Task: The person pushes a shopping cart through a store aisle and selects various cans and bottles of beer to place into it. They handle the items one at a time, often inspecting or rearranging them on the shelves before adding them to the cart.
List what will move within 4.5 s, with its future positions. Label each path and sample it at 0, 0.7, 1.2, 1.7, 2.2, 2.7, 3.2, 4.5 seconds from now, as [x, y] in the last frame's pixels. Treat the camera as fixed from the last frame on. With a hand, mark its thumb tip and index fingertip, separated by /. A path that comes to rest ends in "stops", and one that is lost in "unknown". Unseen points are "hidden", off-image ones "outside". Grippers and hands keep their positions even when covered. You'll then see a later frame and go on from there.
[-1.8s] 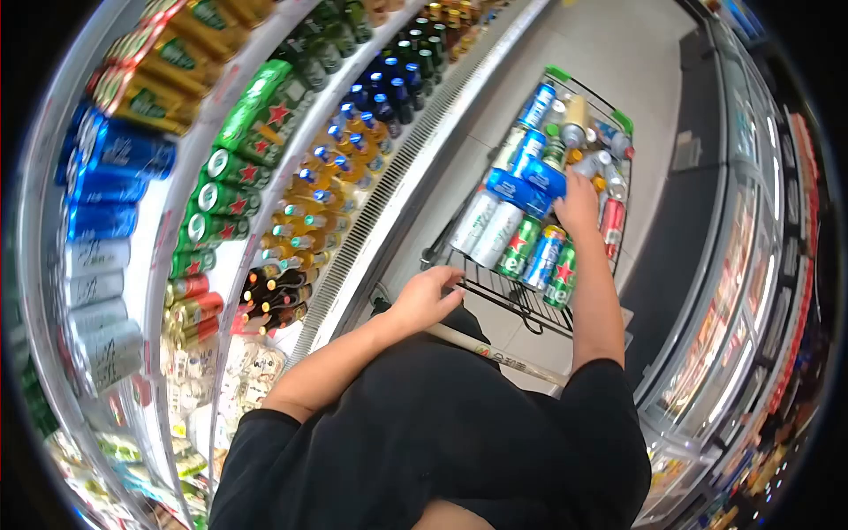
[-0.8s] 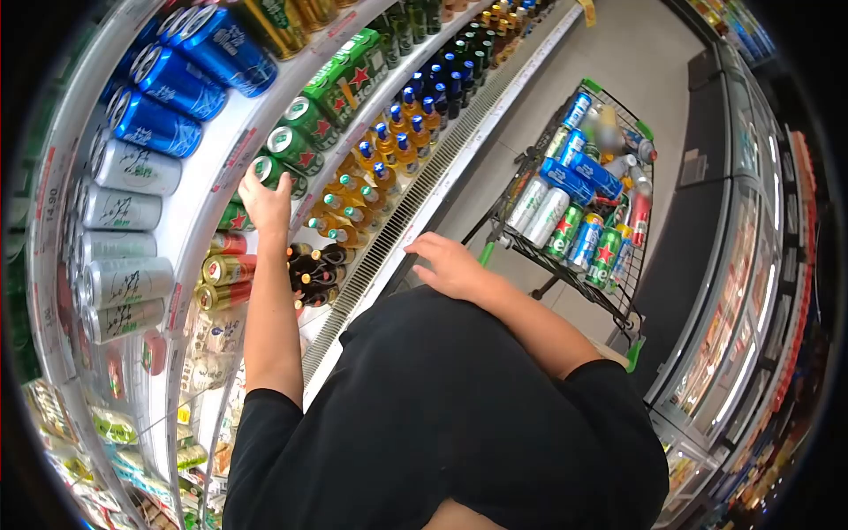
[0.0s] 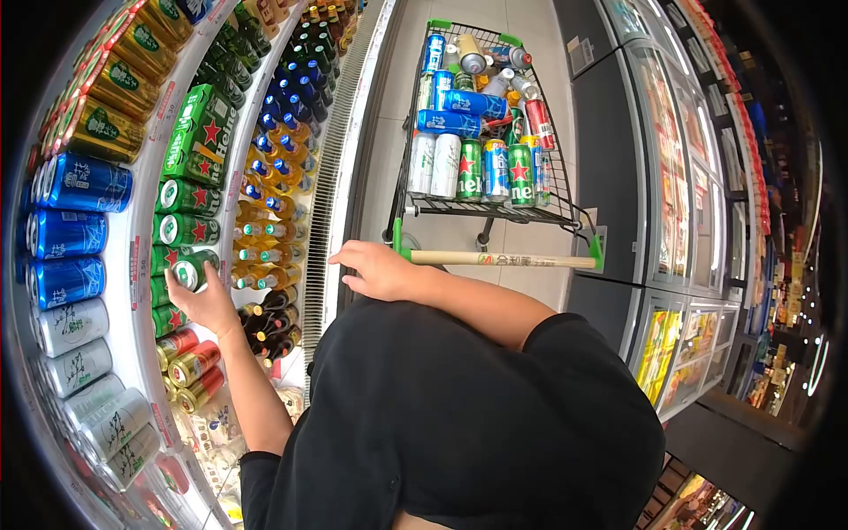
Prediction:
wire shopping cart with green trim: [484, 143] [484, 143] [484, 143] [484, 143] [483, 128] [484, 123] [487, 119] [502, 68]
green Heineken can: [196, 270] [474, 155] [472, 168] [474, 163] [469, 167] [470, 165] [472, 145] [498, 75]
blue beer can: [449, 123] [449, 123] [449, 123] [449, 123] [450, 120] [450, 118] [462, 102] [481, 49]
left hand: [205, 263]/[166, 271] [470, 187]/[448, 144] [436, 237]/[433, 220] [431, 257]/[432, 238] [429, 262]/[425, 256] [429, 258]/[424, 251] [428, 223]/[423, 216] [358, 101]/[344, 80]
right hand: [346, 282]/[332, 262] [454, 179]/[471, 163] [458, 166]/[465, 173] [464, 179]/[489, 172] [501, 252]/[509, 241] [529, 240]/[536, 250] [523, 219]/[532, 230] [455, 80]/[458, 73]

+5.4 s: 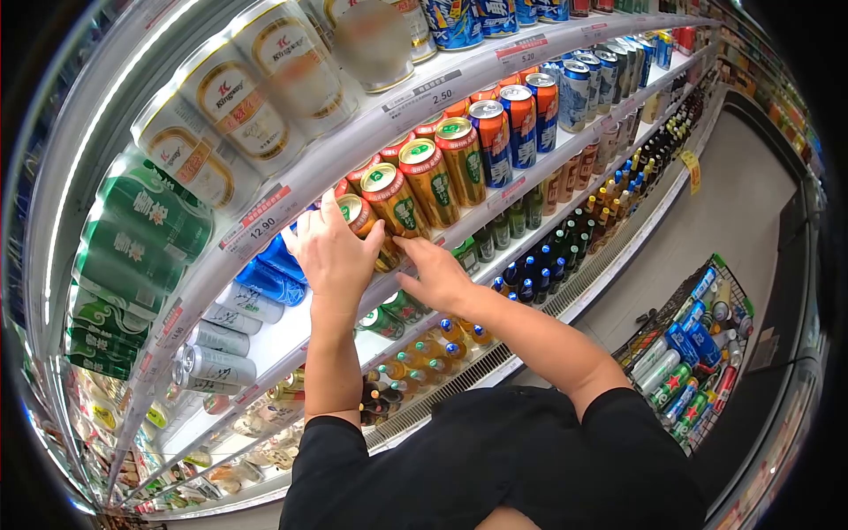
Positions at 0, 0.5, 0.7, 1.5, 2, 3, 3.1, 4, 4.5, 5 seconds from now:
gold beer can with red rim: [368, 232] [386, 245] [471, 270] [712, 383] [707, 376] stops
gold beer can with red rim: [395, 203] [395, 203] [395, 203] [395, 203] [395, 203] [395, 203] [389, 204] [613, 300] [721, 418] [709, 423]
left hand: [376, 225]/[330, 190] [423, 254]/[376, 211] [502, 275]/[460, 222] [655, 408]/[671, 384] [661, 403]/[667, 393] [454, 216]/[425, 201] [420, 202]/[368, 193] [650, 332]/[639, 280] [674, 426]/[696, 393] [659, 411]/[672, 386]
right hand: [400, 277]/[399, 238] [407, 290]/[417, 234] [465, 315]/[503, 253] [711, 373]/[703, 378] [708, 363]/[698, 384] [589, 283]/[591, 268] [567, 281]/[566, 264] [609, 352]/[658, 318] [705, 427]/[717, 430] [694, 430]/[706, 436]

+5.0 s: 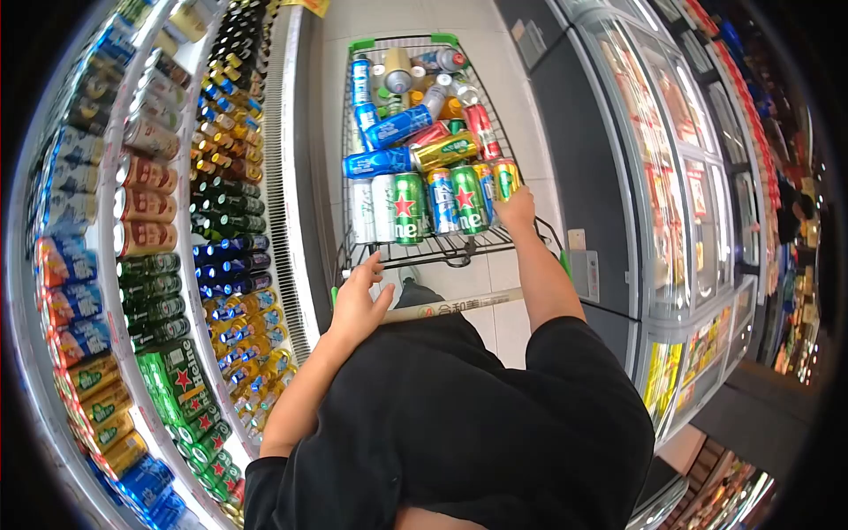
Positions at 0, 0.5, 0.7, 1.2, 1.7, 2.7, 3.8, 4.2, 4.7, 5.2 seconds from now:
wire shopping cart with green trim: [424, 156] [424, 156] [424, 156] [424, 156] [424, 156] [424, 156] [419, 147] [419, 144] [407, 132] [392, 130]
green Heineken can: [408, 208] [408, 208] [408, 208] [408, 208] [408, 208] [408, 208] [404, 201] [398, 198] [372, 172] [358, 166]
gold beer can with red rim: [445, 151] [445, 151] [445, 151] [445, 151] [445, 151] [445, 151] [444, 145] [438, 142] [423, 125] [411, 121]
gold beer can with red rim: [506, 182] [503, 178] [504, 183] [499, 198] [499, 198] [499, 198] [503, 189] [498, 188] [476, 181] [463, 179]
blue beer can: [378, 163] [378, 163] [378, 163] [357, 170] [369, 162] [369, 162] [376, 157] [370, 153] [353, 127] [341, 121]
left hand: [390, 288]/[376, 253] [356, 294]/[345, 261] [333, 300]/[321, 272] [246, 339]/[240, 323] [167, 357]/[162, 356] [246, 316]/[241, 306] [379, 303]/[357, 311] [365, 293]/[345, 305] [331, 260]/[304, 268] [319, 251]/[295, 262]
right hand: [497, 204]/[520, 193] [498, 200]/[518, 187] [504, 195]/[520, 186] [339, 208]/[335, 185] [270, 313]/[258, 301] [322, 307]/[316, 298] [500, 267]/[507, 274] [488, 274]/[497, 283] [438, 254]/[450, 266] [435, 255]/[448, 263]

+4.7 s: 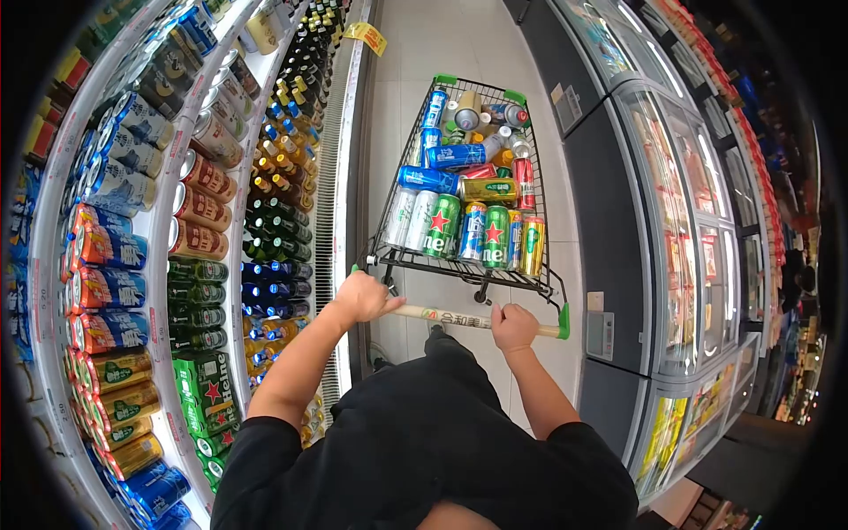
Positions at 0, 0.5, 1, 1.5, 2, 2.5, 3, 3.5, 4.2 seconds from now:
wire shopping cart with green trim: [470, 192] [459, 188] [459, 200] [458, 181] [449, 150] [439, 139] [430, 133] [434, 127] [434, 127]
green Heineken can: [441, 225] [432, 217] [436, 239] [439, 220] [438, 184] [433, 166] [427, 162] stops
gold beer can with red rim: [489, 189] [480, 183] [482, 199] [478, 175] [467, 141] [458, 124] stops
gold beer can with red rim: [531, 246] [523, 241] [529, 255] [530, 223] [522, 177] [516, 158] [506, 154] stops
blue beer can: [428, 180] [420, 172] [421, 191] [418, 177] [411, 149] [404, 133] stops
left hand: [402, 302]/[371, 305] [393, 292]/[362, 297] [402, 319]/[375, 329] [424, 298]/[397, 309] [436, 252]/[411, 271] [429, 239]/[412, 242] [239, 239]/[228, 239] [229, 199]/[206, 196] [231, 187]/[205, 190]
right hand: [495, 307]/[503, 319] [493, 308]/[502, 315] [534, 326]/[541, 336] [550, 287]/[558, 294] [554, 226]/[562, 237] [447, 218]/[452, 211] [368, 211]/[371, 198] [202, 181]/[200, 148] [197, 189]/[193, 160]

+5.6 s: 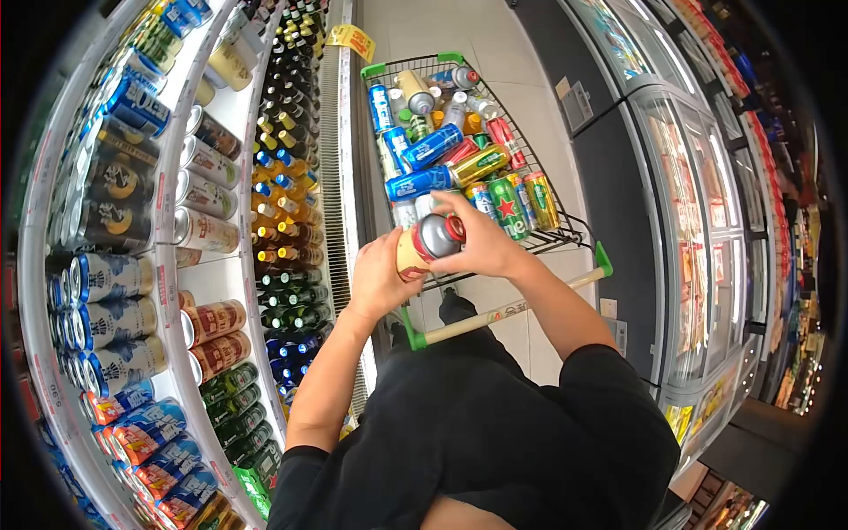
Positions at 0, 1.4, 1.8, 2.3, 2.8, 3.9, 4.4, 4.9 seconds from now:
tall cream and red beer can: [427, 245] [456, 112] [457, 117] [459, 108] [465, 114] stops
tall cream and red beer can: [213, 321] [213, 321] [213, 321] [213, 321] [213, 321] [224, 300] [306, 282] [379, 223]
left hand: [421, 275]/[403, 230] [473, 241]/[467, 213] [470, 249]/[465, 227] [389, 287]/[377, 271] [254, 344]/[226, 347] [245, 330]/[222, 328] [276, 287]/[301, 261] [387, 208]/[383, 207]
right hand: [434, 271]/[436, 196] [475, 107]/[474, 119] [472, 113]/[475, 124] [455, 141]/[467, 122] [254, 318]/[230, 289] [224, 325]/[205, 280] [322, 312]/[319, 253] [412, 281]/[417, 219]

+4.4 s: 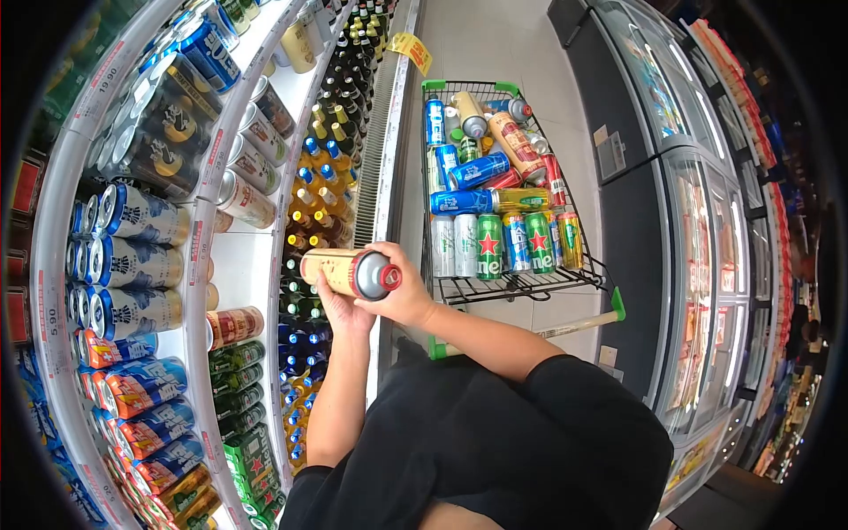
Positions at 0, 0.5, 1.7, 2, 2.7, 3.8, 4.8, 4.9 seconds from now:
tall cream and red beer can: [347, 273] [430, 232] [447, 107] [447, 100] [447, 94] [459, 93] [474, 115] [470, 120]
left hand: [314, 271]/[341, 252] [440, 219]/[432, 218] [482, 307]/[469, 286] [481, 308]/[469, 292] [481, 310]/[469, 291] [481, 310]/[471, 296] [487, 334]/[474, 343] [491, 340]/[475, 347]
right hand: [359, 305]/[371, 246] [449, 293]/[463, 236] [438, 112]/[447, 116] [437, 104]/[448, 111] [446, 112]/[468, 111] [510, 265]/[505, 261] [551, 321]/[556, 324] [549, 318]/[556, 324]

